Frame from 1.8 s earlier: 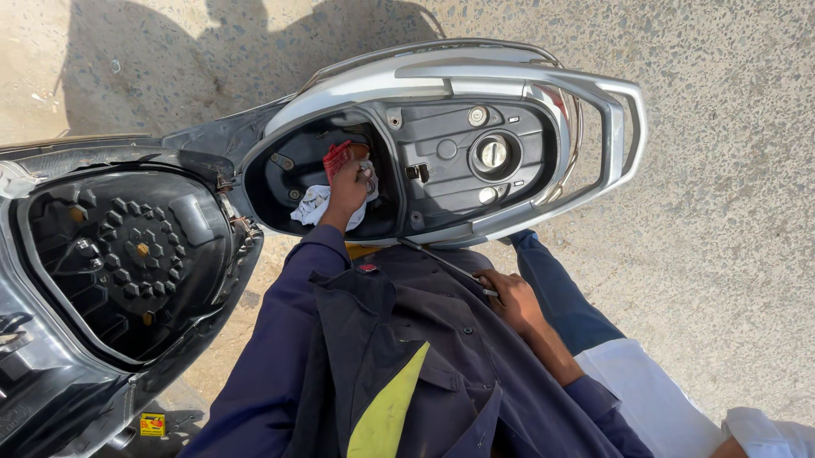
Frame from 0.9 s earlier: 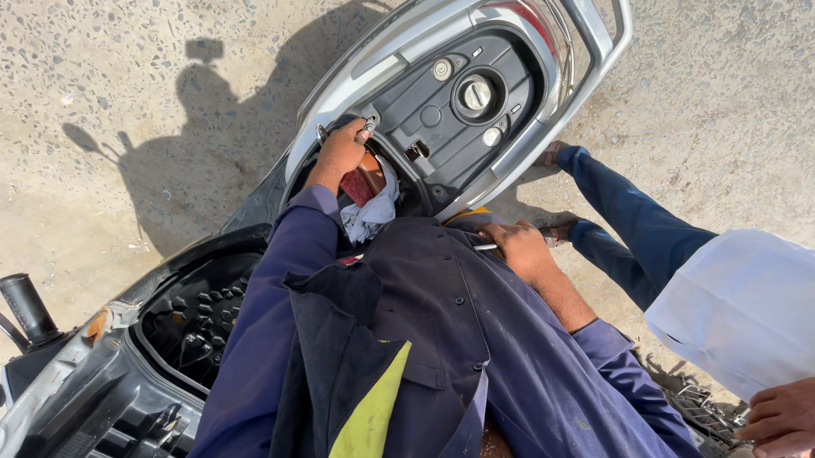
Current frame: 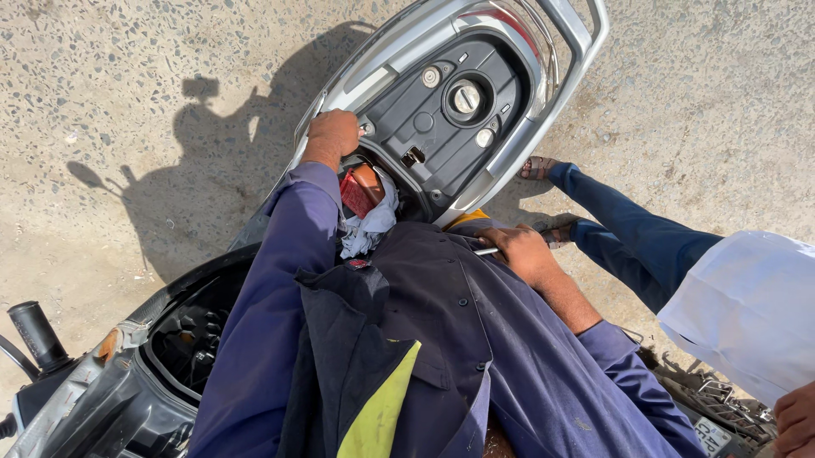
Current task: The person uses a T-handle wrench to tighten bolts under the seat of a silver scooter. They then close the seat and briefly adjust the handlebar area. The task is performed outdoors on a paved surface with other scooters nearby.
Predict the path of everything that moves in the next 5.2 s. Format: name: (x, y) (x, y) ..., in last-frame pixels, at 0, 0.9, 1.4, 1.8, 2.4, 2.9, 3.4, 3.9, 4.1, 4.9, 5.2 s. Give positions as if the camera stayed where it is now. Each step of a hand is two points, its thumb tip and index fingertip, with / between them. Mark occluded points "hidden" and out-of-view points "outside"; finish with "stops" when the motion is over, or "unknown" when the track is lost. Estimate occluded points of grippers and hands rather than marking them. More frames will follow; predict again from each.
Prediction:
steel T-handle wrench: (489, 244) (393, 146) (371, 146) (343, 138) (351, 128) (353, 166) (359, 138) (349, 118) (349, 107) (322, 110) (367, 131)
chrome side handle with rusty bracket: (336, 121) (308, 125) (299, 129) (294, 129) (293, 140) hidden hidden hidden hidden hidden hidden
left hand: (361, 134)/(350, 131) (364, 131)/(353, 132) (355, 131)/(351, 130) (343, 142)/(337, 131) (309, 213)/(306, 212) (348, 126)/(322, 93) (379, 122)/(349, 100) (361, 107)/(349, 95) (371, 103)/(367, 80) (344, 95)/(306, 76) (371, 117)/(344, 98)
right hand: (487, 253)/(481, 231) (414, 164)/(418, 153) (389, 154)/(398, 147) (326, 153)/(342, 171) (356, 119)/(358, 128) (341, 169)/(328, 152) (357, 155)/(337, 133) (359, 138)/(340, 129) (361, 137)/(344, 130) (383, 105)/(339, 108) (368, 122)/(336, 129)

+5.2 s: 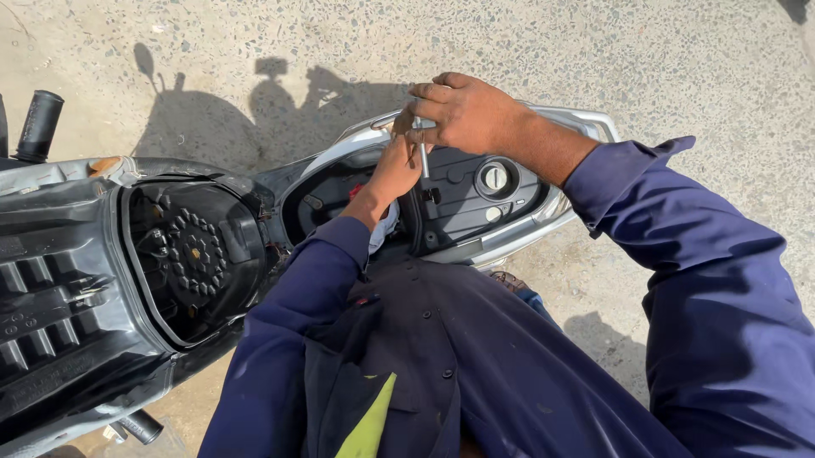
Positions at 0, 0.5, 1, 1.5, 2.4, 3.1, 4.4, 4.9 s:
steel T-handle wrench: (422, 145) (398, 136) (432, 107) (423, 112) (410, 113) (423, 126) (402, 121) (389, 119)
left hand: (427, 142)/(417, 117) (412, 156)/(416, 153) (405, 151)/(411, 132) (423, 147)/(421, 146) (416, 147)/(416, 146) (412, 144)/(414, 139) (417, 153)/(415, 151) (406, 144)/(407, 136)
right hand: (431, 134)/(407, 124) (389, 153)/(385, 133) (407, 104)/(425, 73) (397, 123)/(435, 127) (381, 121)/(420, 124) (404, 161)/(398, 128) (388, 132)/(406, 125) (386, 153)/(374, 124)

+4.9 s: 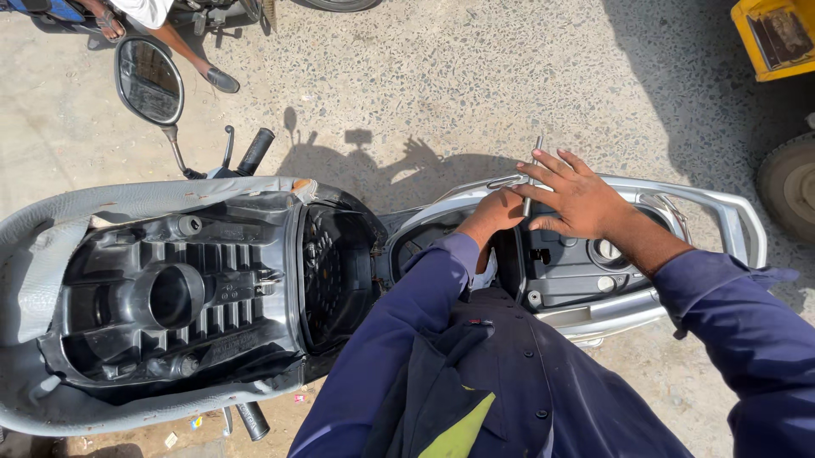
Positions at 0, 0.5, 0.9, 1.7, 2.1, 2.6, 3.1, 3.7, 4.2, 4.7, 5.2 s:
steel T-handle wrench: (531, 181) (538, 171) (554, 193) (554, 195) (524, 195) (552, 177) (562, 176) (540, 174) (541, 183) (526, 185) (547, 187)
left hand: (536, 206)/(536, 199) (535, 212)/(539, 211) (542, 220)/(545, 213) (541, 216)/(548, 209) (535, 222)/(535, 223) (541, 213)/(541, 205) (544, 202)/(543, 192) (536, 212)/(539, 208) (538, 217)/(548, 201) (530, 215)/(528, 214) (532, 212)/(534, 207)
right hand: (535, 208)/(526, 181) (529, 170)/(536, 151) (532, 217)/(536, 179) (537, 227)/(529, 191) (523, 195)/(528, 190) (530, 214)/(532, 190) (529, 152)/(527, 135) (525, 181)/(548, 190) (534, 207)/(539, 181) (519, 175)/(515, 174) (536, 212)/(538, 176)

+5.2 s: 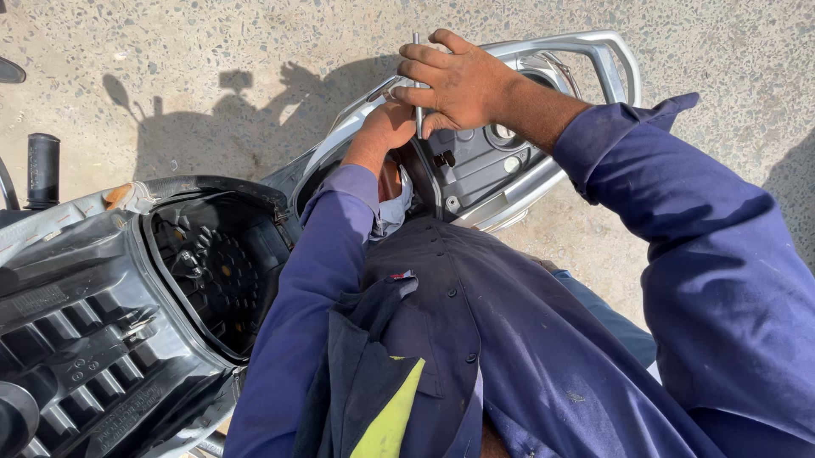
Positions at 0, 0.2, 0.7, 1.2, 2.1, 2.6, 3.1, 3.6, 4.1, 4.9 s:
steel T-handle wrench: (418, 87) (404, 72) (435, 63) (412, 83) (439, 104) (416, 94) (413, 79) (432, 71) (496, 212) (491, 169)
left hand: (416, 118)/(418, 112) (395, 120)/(399, 113) (403, 154)/(404, 143) (427, 75)/(429, 69) (433, 114)/(431, 99) (410, 103)/(416, 83) (408, 55)/(402, 60) (444, 44)/(439, 46) (378, 94)/(380, 111) (290, 122)/(301, 123)
right hand: (408, 125)/(397, 80) (391, 88)/(425, 88) (433, 57)/(432, 44) (432, 79)/(434, 43) (439, 106)/(442, 80) (428, 99)/(437, 82) (436, 136)/(437, 136) (420, 135)/(405, 119) (507, 240)/(509, 240) (515, 214)/(511, 221)

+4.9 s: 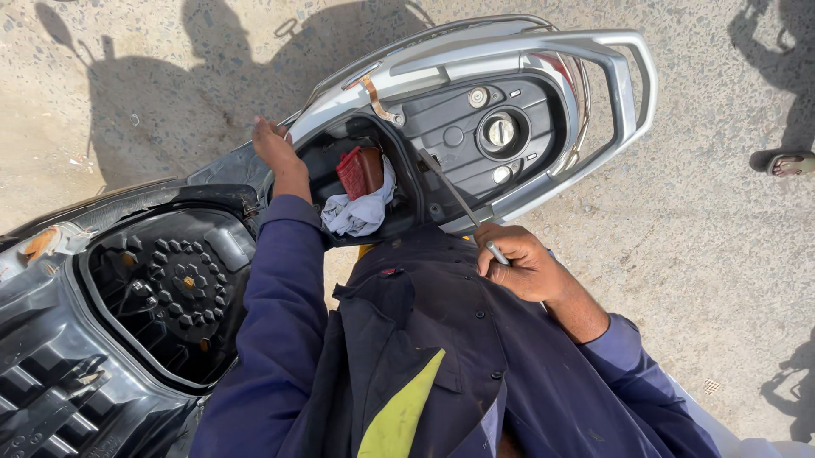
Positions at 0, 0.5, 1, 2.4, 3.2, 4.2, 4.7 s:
steel T-handle wrench: (471, 216) (478, 253) (410, 244) (516, 273) (534, 258) (468, 258) (438, 266)
left hand: (252, 108)/(267, 105) (285, 46)/(316, 23) (300, 174)/(300, 178) (432, 207)/(426, 204) (440, 206)/(428, 195) (435, 218)/(431, 200) (440, 218)/(429, 207)
right hand: (490, 277)/(488, 273) (494, 295)/(498, 294) (435, 298)/(430, 297) (521, 327)/(522, 329) (532, 299)/(534, 301) (463, 271)/(463, 272) (425, 283)/(427, 278)

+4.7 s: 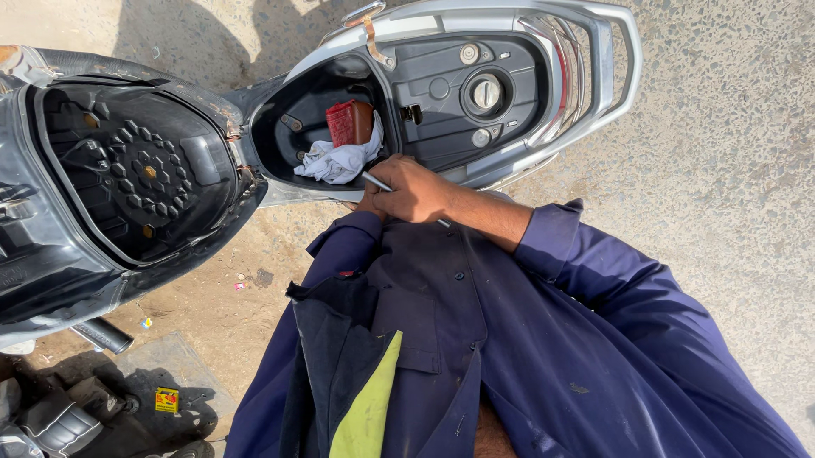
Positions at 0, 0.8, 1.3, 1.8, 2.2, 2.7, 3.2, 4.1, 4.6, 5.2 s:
steel T-handle wrench: (392, 191) (410, 180) (411, 187) (417, 195) (414, 177) (413, 192) (410, 173) (407, 181) (403, 178) (415, 179)
left hand: (415, 172)/(407, 161) (418, 175)/(413, 158) (408, 175)/(400, 161) (384, 183)/(377, 171) (366, 182)/(361, 176) (362, 193)/(358, 188) (367, 191)/(363, 186) (370, 187)/(368, 180) (389, 170)/(378, 150) (424, 186)/(413, 180)
right hand: (374, 204)/(379, 202) (418, 188)/(397, 179) (418, 187)/(397, 175) (414, 190)/(395, 182) (415, 181)/(405, 175) (418, 198)/(395, 181) (408, 182)/(405, 172) (412, 181)/(399, 173) (410, 178)/(411, 170) (424, 185)/(396, 158)

